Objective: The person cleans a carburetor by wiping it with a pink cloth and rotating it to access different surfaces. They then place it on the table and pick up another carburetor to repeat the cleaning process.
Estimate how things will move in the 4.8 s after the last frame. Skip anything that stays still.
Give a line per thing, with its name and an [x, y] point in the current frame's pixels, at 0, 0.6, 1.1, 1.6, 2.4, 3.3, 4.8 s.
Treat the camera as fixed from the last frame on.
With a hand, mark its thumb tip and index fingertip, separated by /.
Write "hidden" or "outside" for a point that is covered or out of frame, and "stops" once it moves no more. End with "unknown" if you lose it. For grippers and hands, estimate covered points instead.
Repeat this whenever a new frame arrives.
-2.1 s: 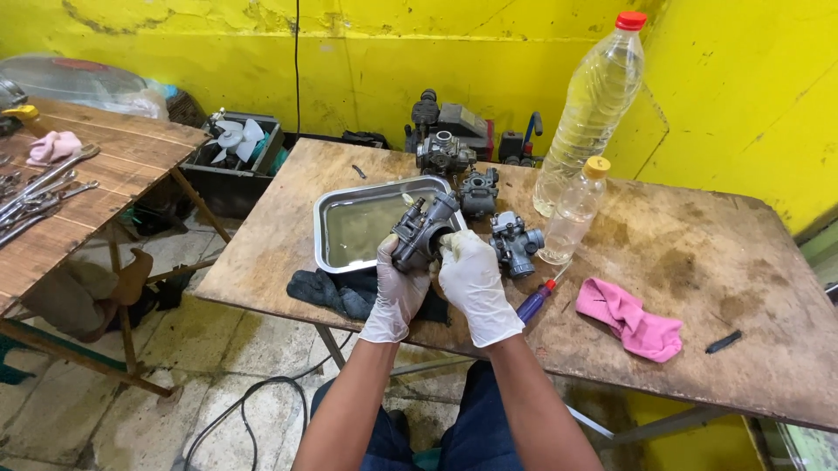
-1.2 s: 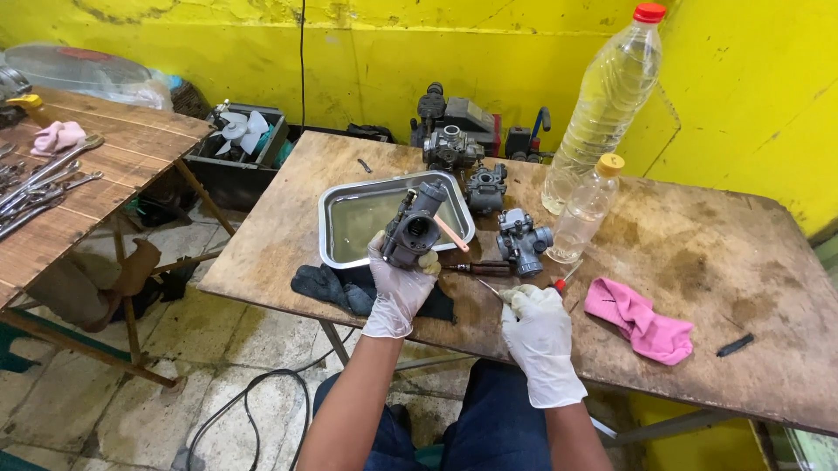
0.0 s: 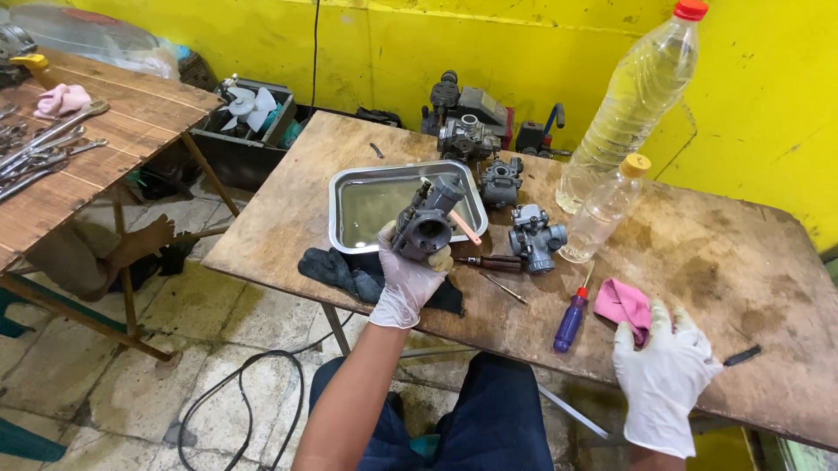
gray carburetor with cylindrical neck: [427, 220] [457, 225] [468, 238] [468, 239] [511, 270] [513, 290] [445, 253]
pink cloth: [626, 307] [712, 332] [649, 340] [619, 305] [543, 259] [546, 267] [491, 296]
left hand: [395, 223]/[437, 223] [437, 245]/[437, 201] [480, 265]/[453, 218] [489, 268]/[456, 229] [525, 312]/[507, 276] [489, 278]/[477, 269] [407, 236]/[426, 227]
right hand: [622, 328]/[659, 304] [719, 339]/[731, 352] [668, 342]/[693, 334] [632, 321]/[643, 303] [542, 261]/[555, 254] [544, 306]/[554, 270] [518, 305]/[520, 261]

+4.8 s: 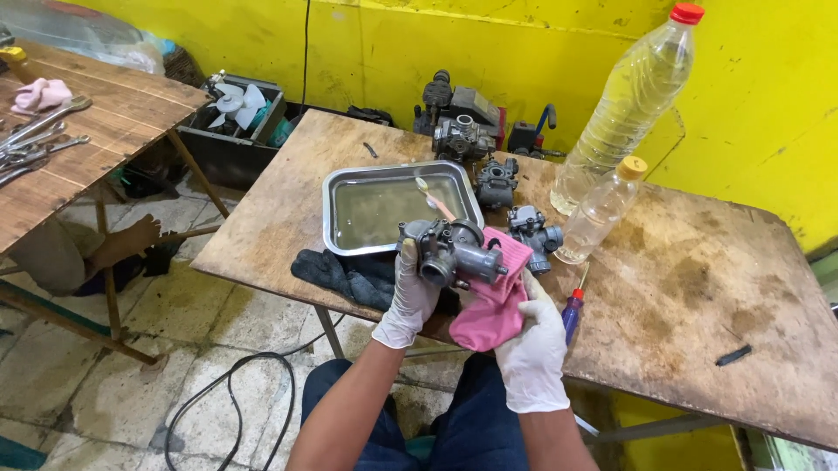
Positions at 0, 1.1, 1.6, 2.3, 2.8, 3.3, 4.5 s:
gray carburetor with cylindrical neck: [449, 255] [423, 258] [433, 271] [457, 298] [464, 283] [476, 284] hidden
pink cloth: [494, 298] [459, 254] [472, 266] [448, 262] [473, 245] [503, 258] [484, 267]
left hand: [411, 238]/[429, 229] [388, 235]/[410, 224] [396, 236]/[419, 236] [437, 255]/[453, 264] [459, 251]/[469, 249] [453, 254]/[479, 247] [502, 305]/[477, 277]
right hand: [521, 308]/[522, 263] [460, 242]/[458, 220] [452, 259]/[458, 225] [436, 262]/[429, 232] [474, 222]/[464, 247] [515, 244]/[498, 228] [475, 268]/[489, 275]

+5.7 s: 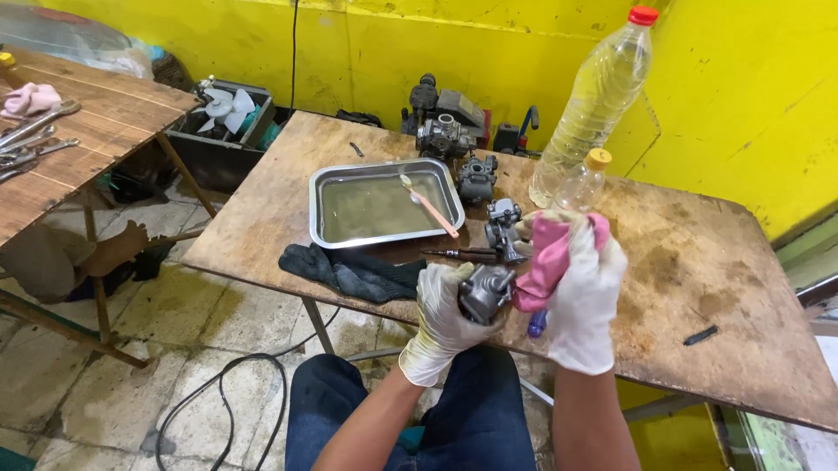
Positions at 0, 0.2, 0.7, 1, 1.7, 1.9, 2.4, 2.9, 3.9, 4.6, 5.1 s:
gray carburetor with cylindrical neck: [486, 293] [472, 288] [444, 278] [438, 275] [424, 269] [437, 265] [433, 269] [423, 271] [496, 265] [648, 214] [636, 222]
pink cloth: [550, 259] [461, 280] [470, 283] [463, 279] [453, 283] [541, 319] [588, 264] [600, 282] stops
left hand: [507, 309]/[472, 271] [504, 308]/[468, 266] [490, 268]/[447, 242] [479, 273]/[445, 250] [446, 271]/[430, 259] [461, 275]/[428, 254] [468, 271]/[432, 255] [435, 269]/[417, 258] [383, 278]/[412, 245] [402, 283]/[420, 251] [408, 283]/[423, 253]
right hand: [566, 207]/[538, 227] [448, 291]/[465, 258] [456, 306]/[446, 242] [443, 279]/[450, 262] [451, 275]/[458, 244] [596, 303]/[536, 268] [578, 267]/[616, 244] [435, 318]/[441, 271] [526, 294]/[488, 301] [638, 230]/[650, 245] [629, 239]/[649, 250]

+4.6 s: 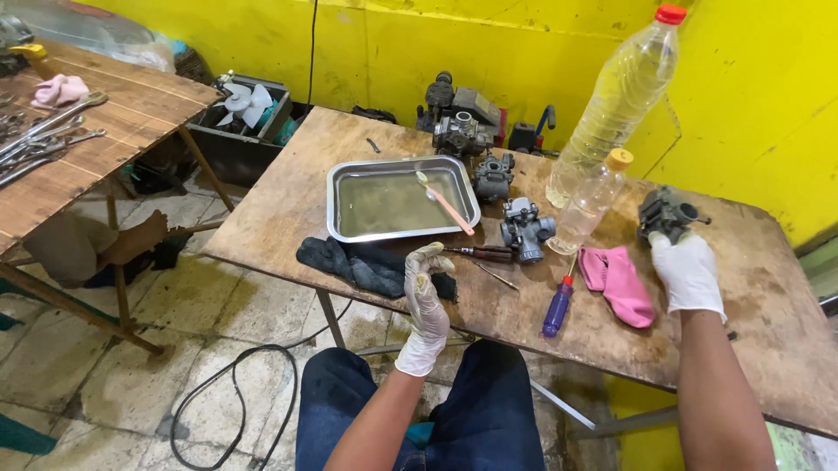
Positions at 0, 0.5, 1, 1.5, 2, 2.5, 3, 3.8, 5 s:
gray carburetor with cylindrical neck: [668, 217] [656, 224] [654, 224] stops
left hand: [418, 278]/[436, 248] [424, 278]/[439, 250] [424, 281]/[437, 251] [427, 281]/[439, 253] [431, 277]/[439, 256] [431, 278]/[439, 258] [431, 278]/[438, 257] [439, 273]/[442, 256] [441, 269]/[441, 254]
right hand: [657, 233]/[669, 248] [647, 242]/[668, 253] [650, 241]/[671, 253] [650, 244]/[669, 255] [651, 245]/[668, 251] [653, 243]/[669, 253] [669, 241]/[677, 242] [473, 159]/[477, 151] [497, 165]/[497, 165]

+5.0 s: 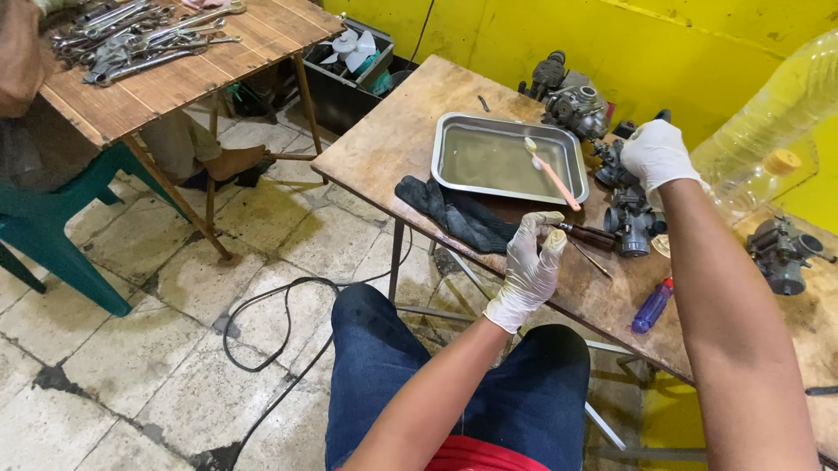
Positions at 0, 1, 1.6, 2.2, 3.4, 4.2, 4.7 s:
right hand: [619, 148]/[616, 149] [599, 156]/[629, 138] [596, 179]/[619, 142] [577, 132]/[620, 101] [584, 133]/[615, 94] [562, 109]/[592, 70] [580, 82]/[611, 50]

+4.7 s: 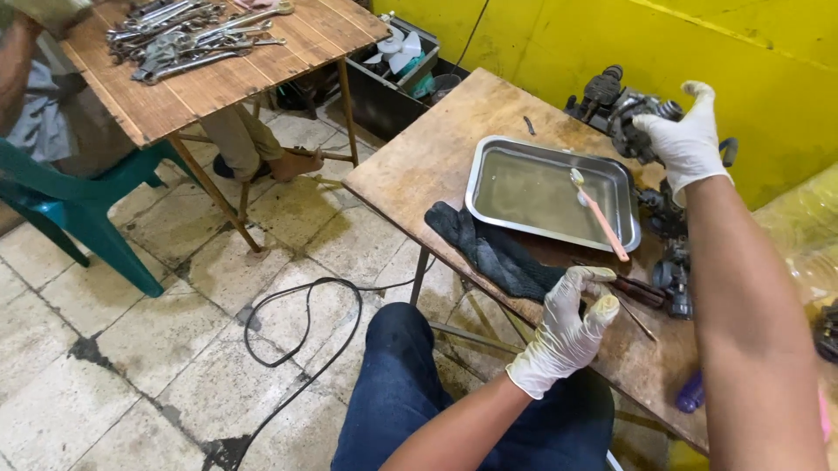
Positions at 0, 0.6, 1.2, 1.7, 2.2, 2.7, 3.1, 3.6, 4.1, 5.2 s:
large dark carburetor: [642, 127] [629, 200] [641, 267] [622, 274] [642, 281] [657, 277] [657, 273] [654, 265] [651, 257] [655, 292]
left hand: [612, 300]/[608, 277] [605, 291]/[601, 270] [602, 299]/[583, 264] [585, 290]/[586, 260] [573, 288]/[579, 247] [576, 295]/[585, 251] [577, 298]/[587, 256] [579, 294]/[584, 254] [585, 297]/[591, 253] [577, 312]/[581, 252]
right hand: [639, 119]/[681, 85] [659, 182]/[661, 161] [695, 266]/[690, 252] [685, 269]/[656, 263] [704, 288]/[667, 288] [706, 295]/[654, 276] [714, 294]/[650, 262] [743, 304]/[647, 258] [726, 294]/[649, 258] [604, 307]/[722, 317]

